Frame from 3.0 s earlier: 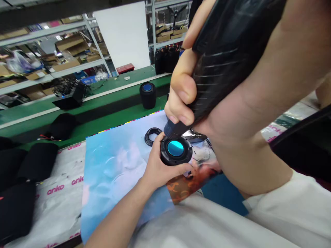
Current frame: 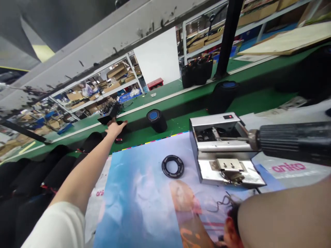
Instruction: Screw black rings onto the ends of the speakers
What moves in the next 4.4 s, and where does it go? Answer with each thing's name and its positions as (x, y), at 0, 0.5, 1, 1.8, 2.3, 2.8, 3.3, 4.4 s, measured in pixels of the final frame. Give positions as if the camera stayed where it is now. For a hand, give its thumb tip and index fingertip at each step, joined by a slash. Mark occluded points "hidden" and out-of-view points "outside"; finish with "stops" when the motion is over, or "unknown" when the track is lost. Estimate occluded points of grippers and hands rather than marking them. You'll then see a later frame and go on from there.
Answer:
black electric screwdriver: hidden hidden (182, 109) (185, 173) (187, 186) (189, 186) (186, 187) (185, 186)
black cylindrical speaker with blue end: (157, 121) (149, 128) (128, 189) (129, 196) (145, 197) (156, 204) (157, 197) (155, 193)
black plastic ring: (173, 166) (173, 166) (173, 166) (169, 165) (166, 172) (169, 170) (160, 194) (160, 189)

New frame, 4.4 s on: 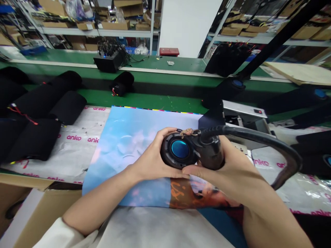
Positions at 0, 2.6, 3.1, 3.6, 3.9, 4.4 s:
black electric screwdriver: (209, 152) hidden hidden outside outside hidden
black cylindrical speaker with blue end: (178, 150) (216, 161) (217, 161) (214, 160) (213, 159) (212, 159)
black plastic ring: (179, 149) (216, 160) (218, 160) (215, 160) (213, 159) (213, 158)
left hand: (193, 181)/(176, 130) (231, 187)/(217, 143) (234, 188)/(221, 143) (231, 186)/(215, 140) (230, 185)/(213, 142) (231, 187)/(212, 141)

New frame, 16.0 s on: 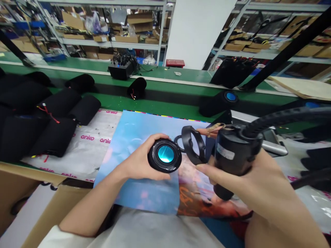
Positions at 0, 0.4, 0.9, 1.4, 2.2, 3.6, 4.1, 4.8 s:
black electric screwdriver: (233, 158) (218, 159) (200, 148) (193, 149) (193, 149) (191, 143) (189, 143) outside
black cylindrical speaker with blue end: (165, 156) (164, 153) (166, 151) (166, 151) (166, 151) (168, 151) (167, 149) (194, 157)
black plastic ring: (194, 145) (184, 150) (168, 149) (168, 150) (167, 149) (169, 149) (168, 147) (195, 156)
left hand: (171, 180)/(170, 135) (168, 176)/(172, 137) (173, 175)/(161, 133) (175, 176)/(164, 134) (174, 181)/(164, 134) (177, 178)/(167, 133) (183, 181)/(162, 126) (203, 173)/(199, 140)
right hand: (195, 160)/(203, 139) (190, 164)/(194, 143) (176, 162)/(178, 136) (175, 161)/(175, 137) (174, 160)/(184, 151) (178, 159)/(177, 140) (174, 159)/(174, 137) (315, 123)/(306, 114)

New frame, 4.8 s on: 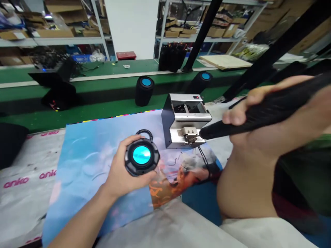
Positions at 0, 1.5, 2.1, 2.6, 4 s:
black electric screwdriver: (269, 110) hidden hidden (261, 92) (187, 147)
black cylindrical speaker with blue end: (142, 156) (170, 155) (169, 154) (169, 154) (159, 149)
black plastic ring: (142, 156) (170, 154) (169, 154) (169, 153) (155, 146)
left hand: (154, 168)/(140, 138) (183, 171)/(168, 136) (184, 174)/(168, 136) (179, 173)/(167, 132) (160, 164)/(147, 129)

